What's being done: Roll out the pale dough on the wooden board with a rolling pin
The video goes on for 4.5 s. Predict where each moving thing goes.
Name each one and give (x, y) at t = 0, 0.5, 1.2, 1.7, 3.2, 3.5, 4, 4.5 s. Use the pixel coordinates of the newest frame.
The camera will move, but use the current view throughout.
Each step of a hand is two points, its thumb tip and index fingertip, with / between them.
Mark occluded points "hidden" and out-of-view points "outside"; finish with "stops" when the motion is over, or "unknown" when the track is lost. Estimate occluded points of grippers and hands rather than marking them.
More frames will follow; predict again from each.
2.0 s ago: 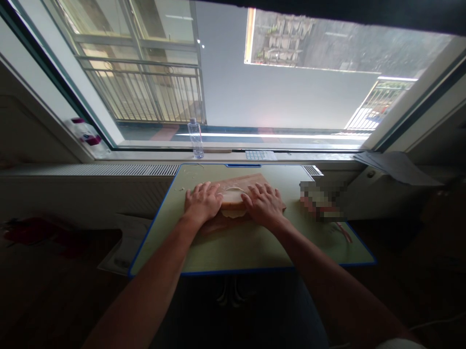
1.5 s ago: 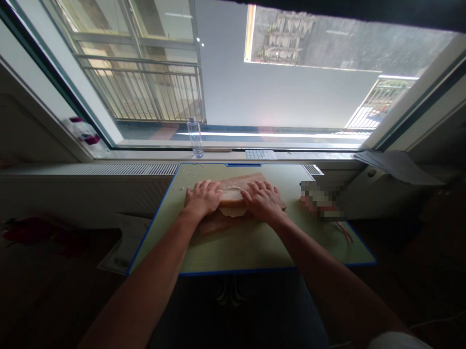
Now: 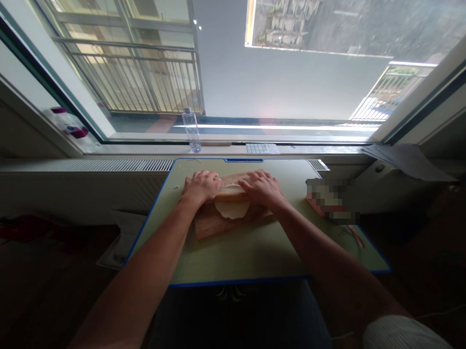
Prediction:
left hand: (218, 178)/(217, 176) (218, 174)/(216, 174) (217, 169)/(216, 172) (220, 173)/(218, 174) (219, 181)/(218, 177) (218, 176)/(217, 174) stops
right hand: (240, 180)/(246, 174) (239, 175)/(248, 168) (238, 173)/(246, 176) (242, 180)/(248, 179) (236, 178)/(242, 174) (234, 174)/(242, 171) stops

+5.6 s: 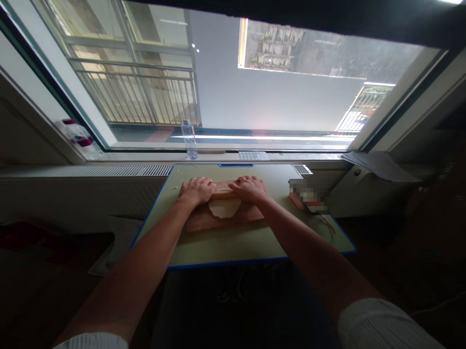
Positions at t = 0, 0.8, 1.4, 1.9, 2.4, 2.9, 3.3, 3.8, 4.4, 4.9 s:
wooden rolling pin: (224, 196) (222, 215) (226, 218) (226, 220) (226, 215) (226, 217) (227, 219) (227, 223) (227, 234) (228, 241)
pale flat dough: (224, 206) (223, 225) (225, 226) (226, 226) (226, 223) (226, 224) (226, 225) (226, 226) (227, 227) (228, 230)
wooden board: (225, 207) (228, 233) (228, 239) stops
left hand: (213, 184)/(212, 184) (213, 203)/(212, 199) (213, 205)/(213, 200) (214, 209)/(213, 203) (216, 197)/(210, 192) (214, 203)/(211, 197) (214, 205)/(212, 197) (213, 209)/(212, 201) (211, 225)/(210, 213) (207, 234)/(209, 217)
right hand: (229, 184)/(237, 181) (231, 203)/(243, 195) (235, 208)/(240, 203) (235, 212)/(240, 205) (234, 198)/(245, 193) (236, 204)/(242, 198) (237, 210)/(239, 201) (238, 213)/(238, 205) (242, 225)/(250, 213) (244, 234)/(256, 217)

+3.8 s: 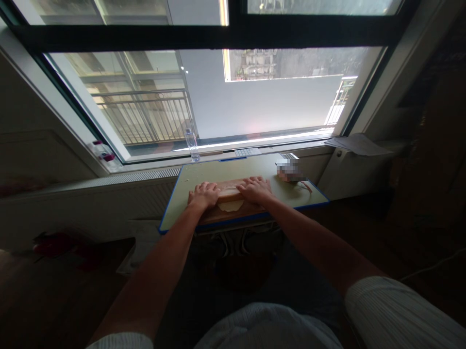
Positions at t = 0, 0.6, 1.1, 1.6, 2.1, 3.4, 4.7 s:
wooden rolling pin: (230, 199) (231, 203) (232, 207) (231, 203) (231, 199) (231, 189) (230, 194)
left hand: (218, 188)/(217, 185) (218, 197)/(216, 191) (216, 202)/(216, 194) (217, 194)/(217, 189) (219, 189)/(218, 184) (215, 174)/(213, 172) (220, 184)/(218, 183)
right hand: (238, 188)/(238, 184) (240, 193)/(247, 187) (242, 198)/(251, 189) (240, 192)/(247, 187) (239, 187)/(243, 182) (236, 175)/(245, 173) (236, 182)/(243, 180)

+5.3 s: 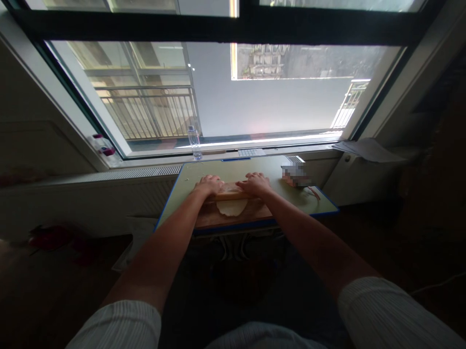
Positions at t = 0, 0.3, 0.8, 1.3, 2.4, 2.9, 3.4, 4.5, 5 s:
wooden rolling pin: (232, 197) (231, 199) (231, 201) (232, 206) (232, 214) (232, 204) (232, 213) (232, 208) (235, 204)
left hand: (223, 182)/(220, 180) (223, 186)/(220, 183) (223, 189)/(220, 184) (221, 196)/(219, 189) (220, 206)/(218, 195) (222, 192)/(220, 184) (220, 206)/(219, 194) (221, 205)/(217, 194) (222, 200)/(219, 190)
right hand: (237, 182)/(246, 178) (237, 186)/(245, 182) (240, 190)/(241, 188) (241, 196)/(246, 189) (244, 209)/(250, 197) (241, 192)/(246, 188) (243, 207)/(250, 196) (243, 198)/(249, 189) (238, 209)/(249, 192)

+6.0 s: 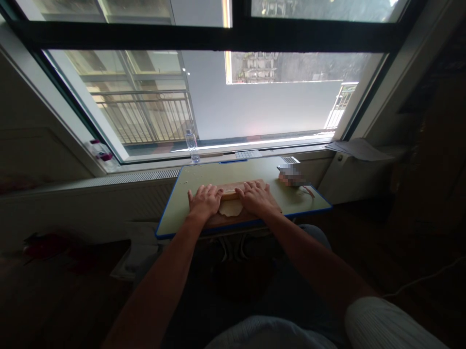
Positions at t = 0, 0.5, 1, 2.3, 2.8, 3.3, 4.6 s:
left hand: (221, 189)/(219, 187) (220, 198)/(216, 190) (221, 190)/(220, 187) (223, 190)/(220, 185) (218, 175)/(215, 177) (221, 180)/(218, 181) (222, 182)/(218, 180)
right hand: (237, 188)/(243, 184) (242, 197)/(247, 187) (241, 191)/(246, 182) (241, 189)/(244, 182) (236, 179)/(243, 175) stops

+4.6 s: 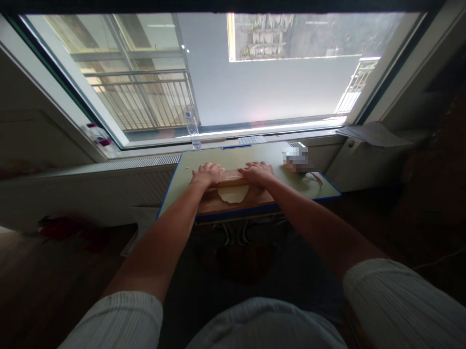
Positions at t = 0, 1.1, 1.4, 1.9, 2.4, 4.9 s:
left hand: (223, 168)/(220, 167) (227, 176)/(227, 169) (226, 174)/(222, 169) (226, 171)/(223, 168) (227, 178)/(223, 171) (225, 170)/(222, 168)

